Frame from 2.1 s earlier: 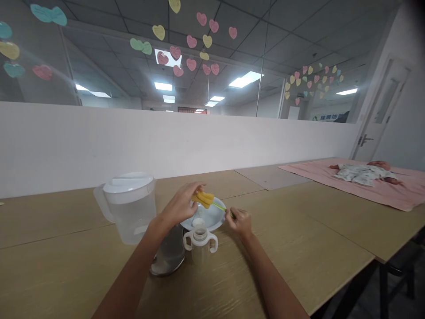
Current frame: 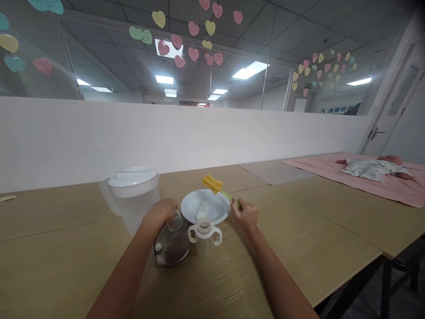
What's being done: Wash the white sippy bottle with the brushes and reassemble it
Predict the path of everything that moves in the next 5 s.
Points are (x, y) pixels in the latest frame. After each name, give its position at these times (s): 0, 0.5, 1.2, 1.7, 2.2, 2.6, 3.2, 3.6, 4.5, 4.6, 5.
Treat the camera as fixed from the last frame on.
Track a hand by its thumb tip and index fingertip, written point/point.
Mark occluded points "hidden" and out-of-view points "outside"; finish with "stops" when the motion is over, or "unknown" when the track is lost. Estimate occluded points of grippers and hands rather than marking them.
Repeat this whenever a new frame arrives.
white screw collar ring: (202, 216) (202, 216) (202, 216) (202, 216) (202, 216) (202, 216) (202, 216) (202, 216) (199, 185) (200, 180) (186, 180)
clear silicone nipple: hidden hidden (205, 209) (200, 187) (199, 180) (180, 205) (169, 228) hidden hidden hidden hidden
left hand: (171, 226)/(179, 215) (183, 216)/(189, 208) (204, 210)/(207, 211) (201, 186)/(198, 179) (202, 179)/(195, 170) (190, 195)/(187, 191) (179, 230)/(180, 219) (188, 211)/(192, 210) (197, 182)/(198, 189) (194, 177)/(196, 185) (179, 175)/(182, 183)

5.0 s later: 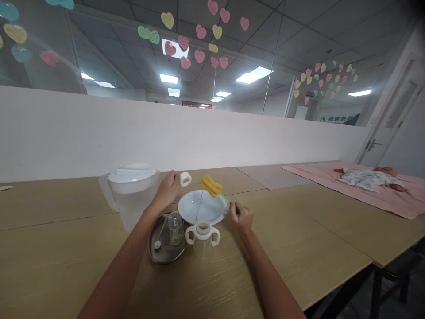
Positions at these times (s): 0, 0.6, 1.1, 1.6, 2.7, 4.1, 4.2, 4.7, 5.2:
sippy bottle with white handles: (203, 239) (203, 239) (203, 239) (203, 239) (203, 239) (203, 239) (203, 239) (203, 239) (206, 227)
white screw collar ring: (185, 179) (172, 221) (175, 236) stops
left hand: (179, 175)/(181, 182) (173, 224)/(182, 220) (176, 230)/(181, 231) (170, 230)/(177, 230) (172, 231)/(178, 229) (172, 234)/(176, 231) (172, 235)/(176, 233) (204, 210)/(200, 215) (205, 229)/(212, 211)

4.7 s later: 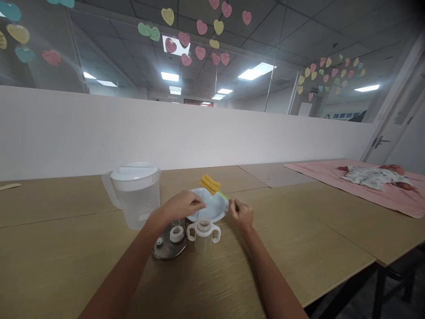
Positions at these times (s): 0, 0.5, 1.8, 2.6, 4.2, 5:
yellow sponge brush with green handle: (221, 194) (222, 193) (209, 203) (234, 201) (230, 211) (230, 211)
sippy bottle with white handles: (203, 237) (207, 224) (190, 195) (197, 193) (211, 235) (211, 235)
clear straw with disc and white weight: (160, 239) (160, 239) hidden hidden (160, 233) (200, 185)
thin wire straw brush: (201, 198) (201, 198) (201, 198) (201, 198) (197, 203) (216, 150)
left hand: (204, 207)/(201, 212) (205, 227)/(213, 208) (197, 203)/(209, 196) (204, 193)/(201, 172) (169, 223)/(168, 224) (203, 181)/(203, 177)
right hand: (232, 201)/(234, 211) (233, 201)/(234, 210) (218, 205)/(224, 212) (242, 204)/(240, 209) (205, 208)/(204, 210) (213, 163)/(213, 157)

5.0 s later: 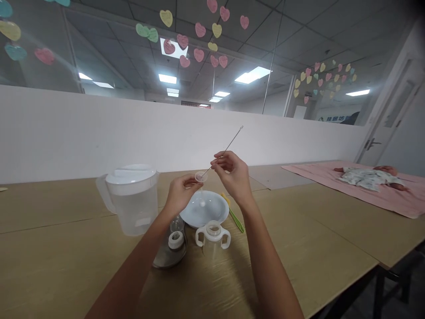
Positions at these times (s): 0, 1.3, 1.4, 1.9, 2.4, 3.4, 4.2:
thin wire straw brush: (224, 151) (211, 172) (210, 172) (196, 178) (201, 179) (206, 170) hidden
left hand: (203, 184)/(203, 180) (208, 192)/(211, 191) (208, 190)/(211, 189) (210, 182)/(213, 180) (205, 178)/(207, 176) (209, 182)/(212, 178) (203, 191)/(204, 189)
right hand: (214, 165)/(215, 159) (218, 159)/(216, 164) (215, 161)/(212, 166) (196, 173)/(192, 179) (198, 172)/(193, 172) (206, 170)/(203, 173) (229, 177)/(230, 176)

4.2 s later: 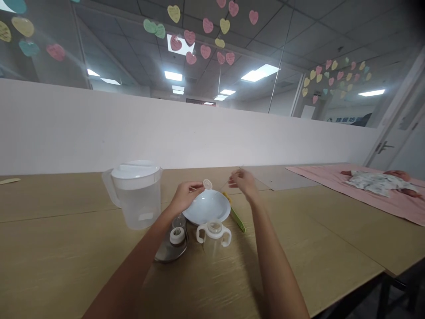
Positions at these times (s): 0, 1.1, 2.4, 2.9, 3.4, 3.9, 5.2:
white screw collar ring: (177, 236) (177, 236) (173, 226) (185, 198) (199, 183) (207, 183) (204, 183)
clear straw with disc and white weight: (206, 187) (208, 194) (208, 190) (216, 208) (213, 233) stops
left hand: (206, 189)/(207, 186) (195, 215)/(189, 215) (174, 221)/(177, 218) (185, 193)/(187, 198) (197, 180)/(193, 185) (201, 178)/(201, 183) (198, 182)/(200, 178)
right hand: (233, 175)/(233, 175) (208, 192)/(205, 191) (205, 182)/(203, 185) (215, 204)/(211, 206) (207, 204)/(205, 171) (197, 195)/(191, 168) (199, 194)/(196, 175)

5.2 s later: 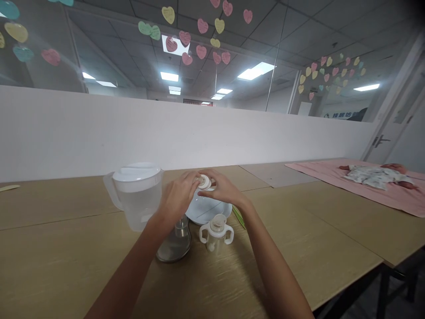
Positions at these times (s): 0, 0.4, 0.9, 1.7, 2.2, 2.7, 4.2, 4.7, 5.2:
white screw collar ring: (205, 183) (212, 184) (230, 199) (231, 210) (225, 216) (218, 221) (216, 223) stops
clear silicone nipple: (204, 180) (213, 181) (230, 191) (230, 200) (224, 208) (217, 213) (216, 215) (216, 217) hidden
left hand: (199, 182)/(201, 178) (203, 183)/(207, 179) (220, 208)/(217, 220) (219, 224)/(221, 223) (221, 229)/(218, 212) (215, 238)/(218, 212) (216, 245)/(220, 221) (216, 245)/(224, 221) (218, 246)/(216, 228)
right hand: (200, 193)/(196, 175) (208, 189)/(201, 181) (231, 196)/(228, 194) (231, 208)/(230, 202) (225, 216)/(225, 209) (219, 220)/(219, 214) (215, 221)/(211, 208) (210, 216)/(212, 206) (216, 216)/(209, 208)

